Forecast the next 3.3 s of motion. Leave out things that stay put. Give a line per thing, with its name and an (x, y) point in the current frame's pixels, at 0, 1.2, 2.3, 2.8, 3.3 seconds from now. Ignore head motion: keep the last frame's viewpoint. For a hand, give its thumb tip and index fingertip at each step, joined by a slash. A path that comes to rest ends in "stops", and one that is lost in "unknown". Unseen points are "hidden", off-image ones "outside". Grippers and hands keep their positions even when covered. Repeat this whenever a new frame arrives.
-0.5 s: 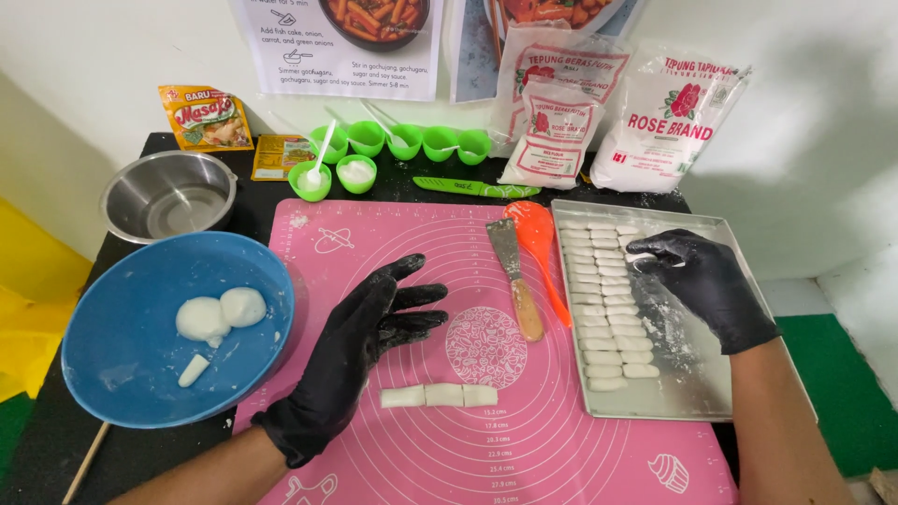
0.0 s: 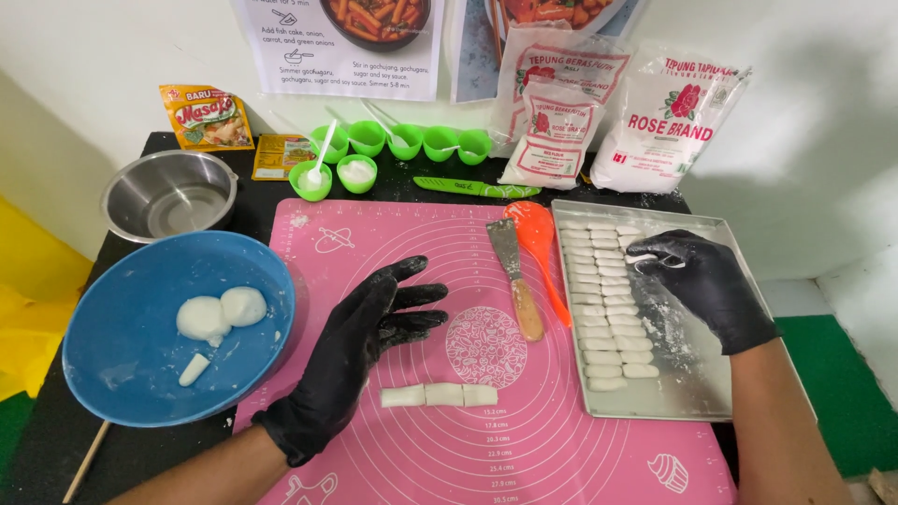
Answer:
metal scraper with wooden handle: (515, 278) (515, 278) (510, 281) (474, 279) (478, 291)
left hand: (389, 283)/(424, 261) (389, 284)/(429, 266) (392, 293)/(383, 242) (407, 298)/(384, 243) (439, 342)/(458, 308)
right hand: (638, 267)/(632, 253) (655, 263)/(642, 255) (520, 314)/(519, 277) (499, 292)/(497, 246) (490, 264)/(486, 252)

